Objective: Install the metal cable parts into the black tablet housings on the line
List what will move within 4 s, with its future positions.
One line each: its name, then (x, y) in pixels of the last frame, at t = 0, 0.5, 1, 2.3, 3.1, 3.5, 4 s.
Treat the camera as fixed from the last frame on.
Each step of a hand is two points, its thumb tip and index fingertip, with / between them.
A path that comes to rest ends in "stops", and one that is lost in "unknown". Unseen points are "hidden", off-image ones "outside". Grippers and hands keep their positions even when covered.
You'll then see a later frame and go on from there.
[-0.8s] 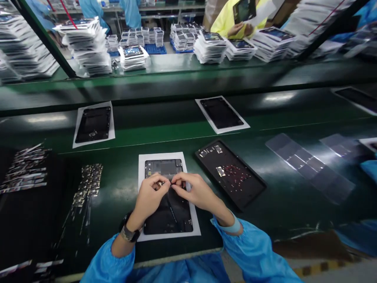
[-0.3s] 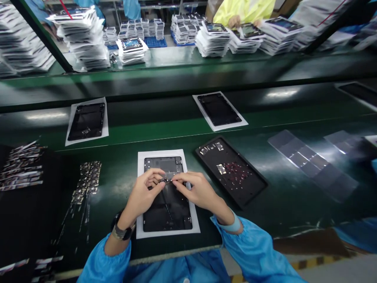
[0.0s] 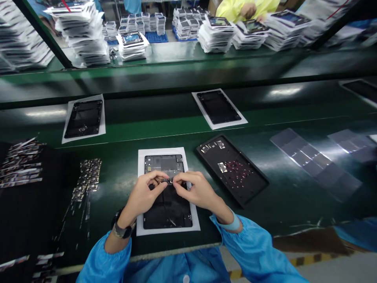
small metal part with black cable: (167, 184) (168, 185) (168, 186) (165, 186) (168, 182) (137, 179) (157, 193)
left hand: (167, 182)/(169, 178) (167, 184)/(171, 181) (167, 184)/(171, 181) (170, 183)/(167, 175) (173, 184)/(164, 173) (135, 177)/(127, 167) (156, 191)/(152, 183)
right hand: (175, 183)/(174, 189) (175, 183)/(173, 188) (175, 185)/(173, 190) (172, 176)/(172, 184) (171, 178)/(173, 186) (194, 182)/(194, 191) (174, 201)/(175, 205)

